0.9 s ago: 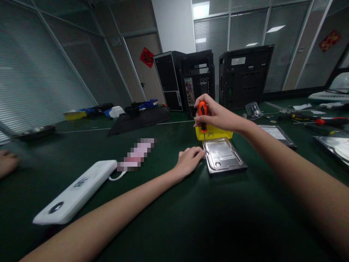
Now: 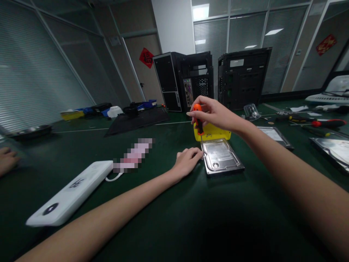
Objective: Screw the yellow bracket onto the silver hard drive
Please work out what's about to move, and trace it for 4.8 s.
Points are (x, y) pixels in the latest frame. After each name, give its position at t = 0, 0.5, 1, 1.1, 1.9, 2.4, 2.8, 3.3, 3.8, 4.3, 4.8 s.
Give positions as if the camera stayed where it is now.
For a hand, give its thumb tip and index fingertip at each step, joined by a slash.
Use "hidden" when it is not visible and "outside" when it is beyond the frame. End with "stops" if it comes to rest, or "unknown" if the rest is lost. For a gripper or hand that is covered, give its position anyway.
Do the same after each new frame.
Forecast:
right hand: (192, 117)/(193, 113) (193, 118)/(194, 112) (193, 117)/(194, 112) (192, 117)/(195, 111) (193, 116)/(195, 111) (192, 117)/(194, 112) (193, 117)/(194, 111) (192, 117)/(194, 111) (191, 118)/(189, 112) (193, 111)/(192, 114) (194, 109)/(197, 115)

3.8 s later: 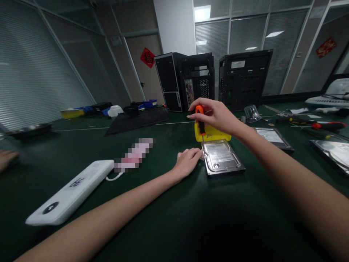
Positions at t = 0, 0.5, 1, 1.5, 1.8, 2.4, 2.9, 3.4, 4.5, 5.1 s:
right hand: (193, 118)/(192, 113) (195, 111)/(195, 115) (197, 110)/(199, 116) (200, 109)/(196, 111) (199, 109)/(195, 111) (199, 110)/(196, 112) (196, 114)/(195, 114) (196, 111)/(198, 117) (195, 111)/(195, 118) (196, 111)/(200, 118)

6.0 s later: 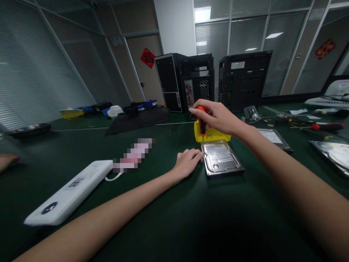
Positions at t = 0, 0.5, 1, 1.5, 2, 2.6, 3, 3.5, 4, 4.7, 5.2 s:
right hand: (195, 112)/(194, 115) (192, 116)/(192, 116) (192, 116)/(197, 118) (194, 112)/(190, 117) (196, 110)/(196, 117) (194, 117)/(195, 117) (194, 114)/(192, 117) (194, 114)/(190, 114) (194, 116)/(191, 116) (192, 121)/(195, 118) (195, 111)/(196, 118)

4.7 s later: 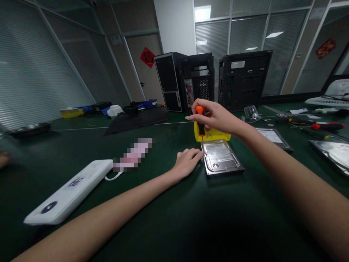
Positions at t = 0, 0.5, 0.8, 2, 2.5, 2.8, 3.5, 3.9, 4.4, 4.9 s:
right hand: (192, 120)/(195, 117) (195, 110)/(195, 118) (194, 113)/(191, 113) (194, 111)/(187, 114) (191, 115)/(193, 117) (194, 109)/(191, 117) (192, 114)/(193, 117) (192, 114)/(193, 116) (194, 113)/(187, 111) (192, 114)/(194, 117)

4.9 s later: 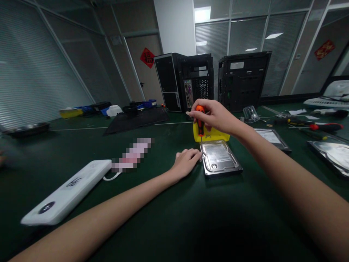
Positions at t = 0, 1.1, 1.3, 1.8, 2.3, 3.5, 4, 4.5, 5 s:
right hand: (190, 115)/(192, 117) (191, 117)/(191, 116) (191, 113)/(195, 119) (195, 114)/(186, 102) (198, 105)/(192, 117) (192, 110)/(189, 118) (190, 113)/(189, 115) (193, 107)/(194, 119) (190, 113)/(194, 121)

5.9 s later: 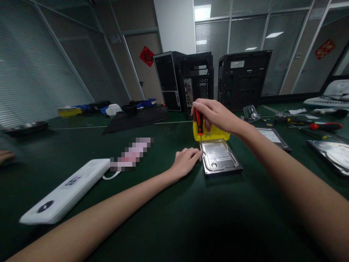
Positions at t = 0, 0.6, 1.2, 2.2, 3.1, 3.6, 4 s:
right hand: (195, 105)/(194, 117) (191, 113)/(199, 117) (194, 107)/(201, 118) (195, 108)/(189, 108) (194, 108)/(189, 112) (192, 112)/(189, 113) (192, 111)/(197, 117)

